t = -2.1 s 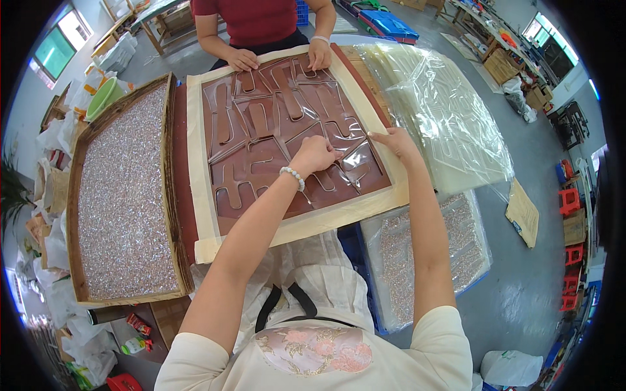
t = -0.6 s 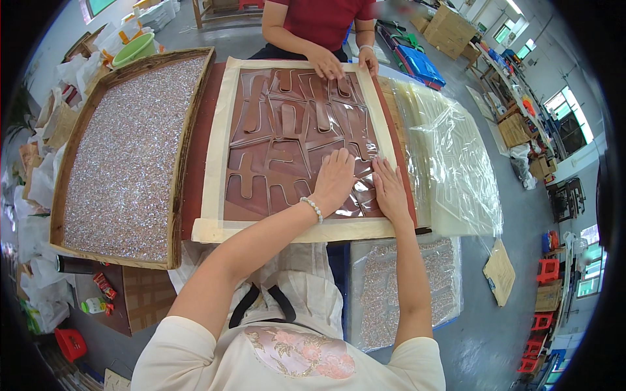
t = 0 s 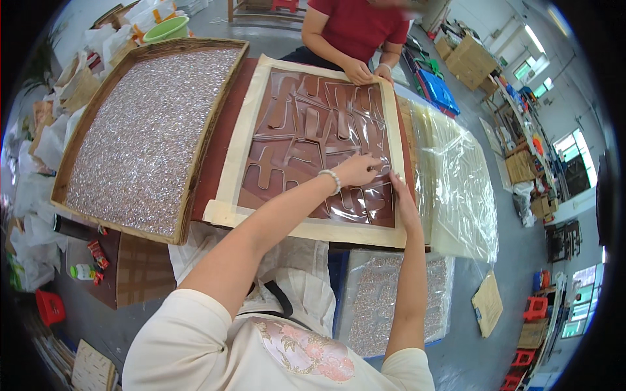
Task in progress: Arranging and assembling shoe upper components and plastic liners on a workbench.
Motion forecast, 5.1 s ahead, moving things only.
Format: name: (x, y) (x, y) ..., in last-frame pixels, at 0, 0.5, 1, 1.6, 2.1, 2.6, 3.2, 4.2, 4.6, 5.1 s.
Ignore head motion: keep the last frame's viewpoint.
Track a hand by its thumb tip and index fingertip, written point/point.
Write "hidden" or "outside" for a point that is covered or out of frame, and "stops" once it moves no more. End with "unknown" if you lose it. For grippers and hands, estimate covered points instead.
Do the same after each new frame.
left hand: (373, 175)/(377, 162) (311, 156)/(305, 133) (315, 160)/(306, 136) (316, 163)/(306, 138) (313, 164)/(304, 140) (312, 159)/(305, 138) (314, 159)/(305, 139) (312, 163)/(302, 139) (312, 161)/(303, 135) (317, 169)/(307, 140)
right hand: (398, 181)/(392, 172) (355, 136)/(358, 128) (311, 104)/(318, 108) (307, 100)/(312, 110) (309, 105)/(317, 109) (310, 111)/(315, 110) (311, 120)/(313, 115) (291, 97)/(302, 99) stops

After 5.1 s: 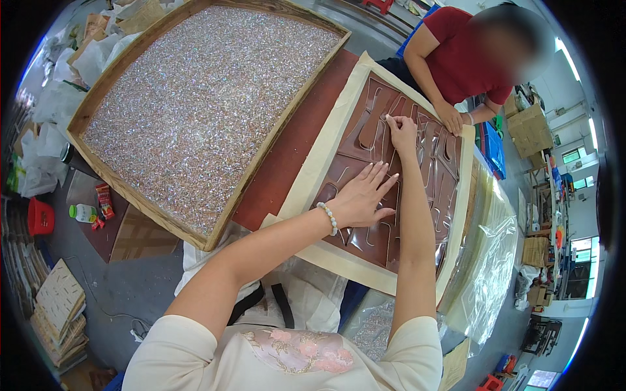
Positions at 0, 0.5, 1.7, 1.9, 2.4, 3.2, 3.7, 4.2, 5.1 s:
clear plastic shoe-upper liner piece: (372, 120) (372, 120) (383, 114) (377, 108) (372, 106) (371, 105) (377, 108) (368, 106) (373, 115)
left hand: (393, 210)/(395, 173) (397, 202)/(397, 166) (373, 123)/(365, 130) (370, 119)/(367, 131) (368, 131)/(358, 133) (364, 135)/(357, 134) (370, 138)/(361, 136) (359, 133)/(352, 132) (356, 132)/(366, 129)
right hand: (386, 116)/(393, 121) (385, 114)/(395, 117) (397, 105)/(401, 110) (381, 100)/(384, 114) (380, 105)/(384, 113) (379, 104)/(384, 114) (382, 107)/(388, 115) (373, 104)/(380, 110) (381, 101)/(380, 87)

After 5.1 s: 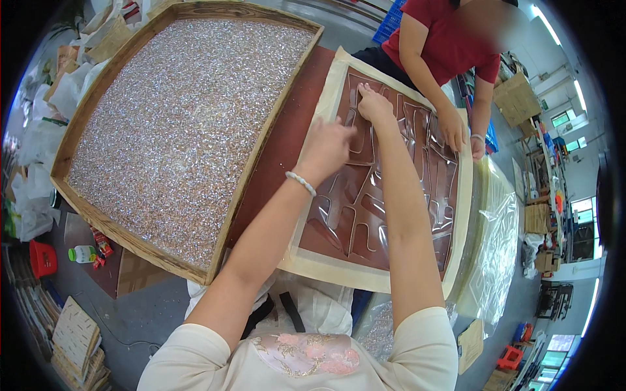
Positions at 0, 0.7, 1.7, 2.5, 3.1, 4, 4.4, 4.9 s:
wooden tray of rhinestones: (182, 132) (182, 132) (182, 132) (182, 132) (182, 132) (182, 132) (137, 155) (121, 149)
clear plastic shoe-upper liner piece: (358, 115) (371, 127) stops
left hand: (343, 140)/(353, 134) (353, 148)/(341, 122) (352, 177)/(348, 153) (352, 254)/(356, 224) (351, 258)/(354, 227) (131, 284)/(131, 272) (96, 236)/(108, 244) (91, 256)/(103, 259)
right hand: (365, 100)/(361, 85) (370, 167)/(370, 151) (430, 198)/(425, 186) (395, 237)/(399, 220) (402, 198)/(400, 189) (252, 286)/(259, 263) (192, 302)/(207, 303) (197, 330)/(214, 331)

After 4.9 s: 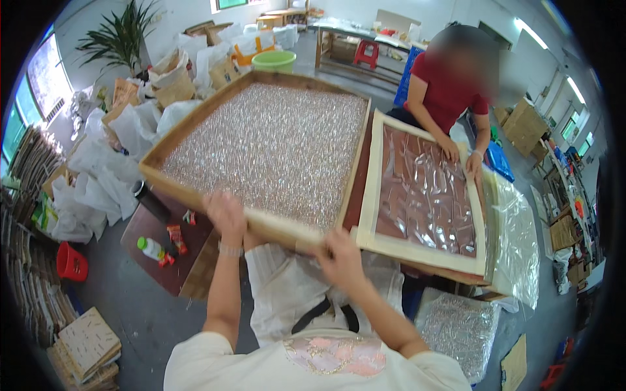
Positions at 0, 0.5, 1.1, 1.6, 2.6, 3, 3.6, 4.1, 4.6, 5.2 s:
wooden tray of rhinestones: (266, 152) (265, 173) (273, 153) (272, 162) stops
left hand: (232, 207)/(234, 216) (227, 220)/(233, 231) (245, 207)/(247, 221) (401, 263)/(401, 256) (422, 261)/(432, 241) (423, 259)/(432, 243) (422, 261)/(429, 244) (424, 264)/(431, 247) stops
right hand: (313, 256)/(327, 254) (306, 274)/(320, 269) (446, 255)/(459, 249) (469, 235)/(476, 228) (468, 251)/(470, 246) (448, 204)/(452, 195) (436, 190)/(446, 186) (443, 183)/(449, 183) (441, 174)/(442, 174) (439, 204)/(442, 200)

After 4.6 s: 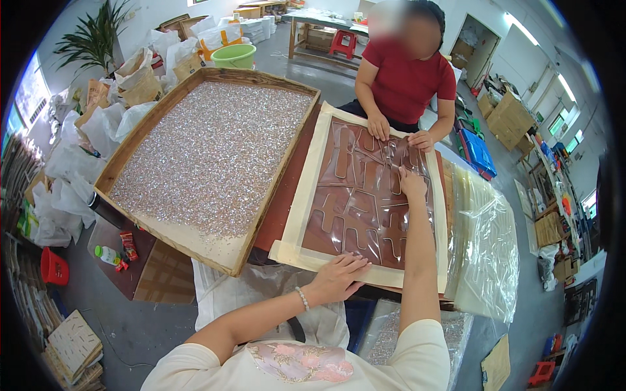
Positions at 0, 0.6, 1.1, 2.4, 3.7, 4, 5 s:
red snack wrapper: (128, 245) (128, 245) (128, 245) (128, 245) (104, 230) (197, 249) (255, 276)
left hand: (360, 282)/(370, 265) (359, 282)/(367, 265) (366, 270)/(370, 264) (212, 284)/(214, 281) (105, 253)/(103, 252) (158, 251)/(158, 246) (254, 280)/(252, 269)
right hand: (400, 169)/(403, 168) (394, 205)/(399, 199) (413, 282)/(397, 292) (402, 265)/(407, 254) (325, 281)/(317, 274) (253, 268)/(257, 233) (284, 295)/(285, 281)

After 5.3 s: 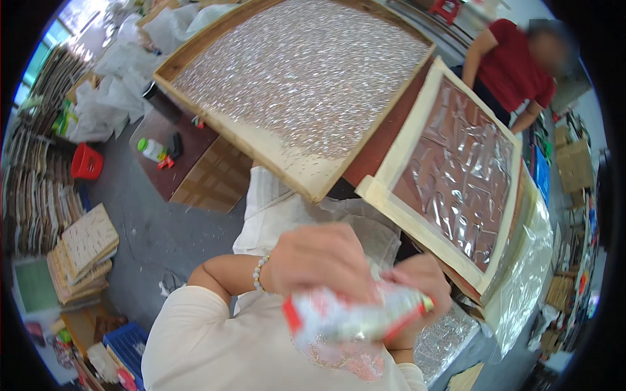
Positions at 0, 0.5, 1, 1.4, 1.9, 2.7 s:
red snack wrapper: (357, 313) (332, 354) (293, 225) (171, 135) (202, 113) (207, 112)
left hand: (362, 291)/(371, 285) (297, 354)/(309, 348) (237, 240)/(231, 230) (169, 149)/(167, 150) (206, 126)/(199, 122) (199, 112)/(190, 101)
right hand: (386, 292)/(398, 274) (346, 316)/(364, 300) (328, 228)/(326, 202) (383, 235)/(384, 221) (408, 266)/(406, 261) (484, 274)/(495, 282)

